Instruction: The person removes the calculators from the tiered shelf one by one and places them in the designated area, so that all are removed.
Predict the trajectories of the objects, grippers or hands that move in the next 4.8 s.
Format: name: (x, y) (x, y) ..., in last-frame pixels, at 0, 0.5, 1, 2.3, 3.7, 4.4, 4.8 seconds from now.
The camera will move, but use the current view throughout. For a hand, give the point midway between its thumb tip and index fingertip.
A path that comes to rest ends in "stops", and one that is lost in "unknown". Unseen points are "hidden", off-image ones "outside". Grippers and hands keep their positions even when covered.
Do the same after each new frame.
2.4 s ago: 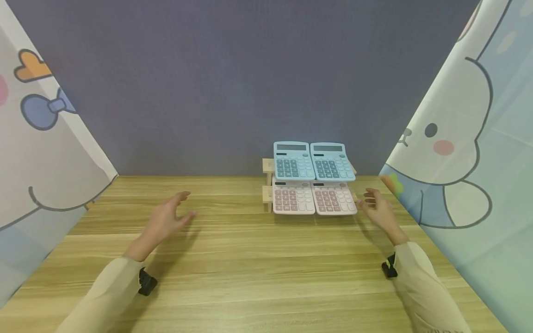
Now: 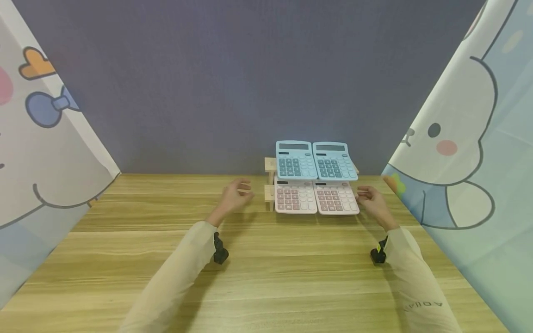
left hand: (250, 189) (259, 191) (264, 193) stops

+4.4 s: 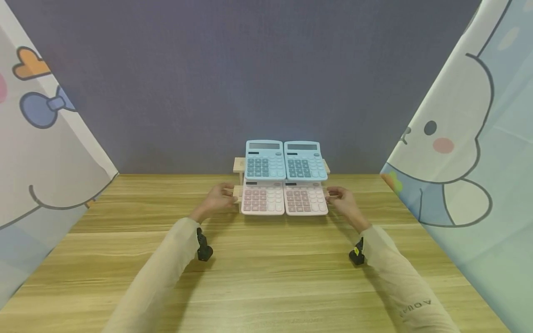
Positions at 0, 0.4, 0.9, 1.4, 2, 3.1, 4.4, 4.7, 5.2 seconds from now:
right hand: (330, 195) (329, 196) (329, 196) (329, 196) (328, 196) (329, 195) (334, 179) (329, 178) (325, 176)

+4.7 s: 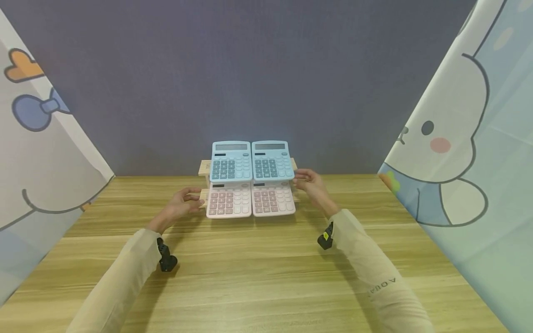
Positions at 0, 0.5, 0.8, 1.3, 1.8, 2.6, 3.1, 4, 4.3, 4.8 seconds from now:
light blue calculator: (272, 160) (272, 160) (272, 160) (272, 160) (272, 160) (272, 160) (275, 160) (293, 160) (298, 160) (309, 161)
right hand: (295, 177) (292, 175) (292, 174) (292, 175) (292, 174) (293, 174) (295, 173) (313, 176) (320, 176) (330, 177)

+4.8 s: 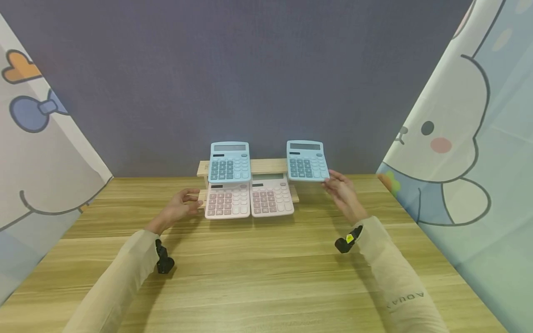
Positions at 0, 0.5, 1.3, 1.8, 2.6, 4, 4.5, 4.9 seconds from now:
light blue calculator: (307, 161) (316, 161) (318, 172) (317, 179) (315, 184) stops
right hand: (329, 177) (338, 177) (340, 187) (339, 193) (338, 196) (338, 199) stops

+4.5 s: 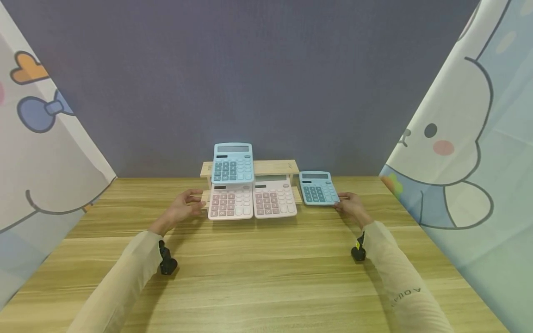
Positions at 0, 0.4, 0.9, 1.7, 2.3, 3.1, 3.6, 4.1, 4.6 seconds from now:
right hand: (339, 202) (339, 203) (340, 203) (342, 203) (346, 197) (333, 193) (320, 195) (305, 193) (290, 192)

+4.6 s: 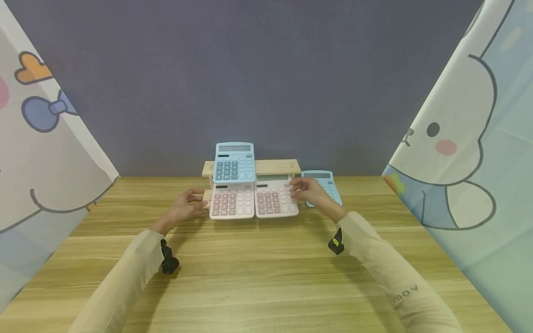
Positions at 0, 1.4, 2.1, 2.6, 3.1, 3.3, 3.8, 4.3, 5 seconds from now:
right hand: (291, 191) (257, 183) (251, 176) (250, 175) (250, 175) (250, 175) (249, 175) (250, 175) (260, 177)

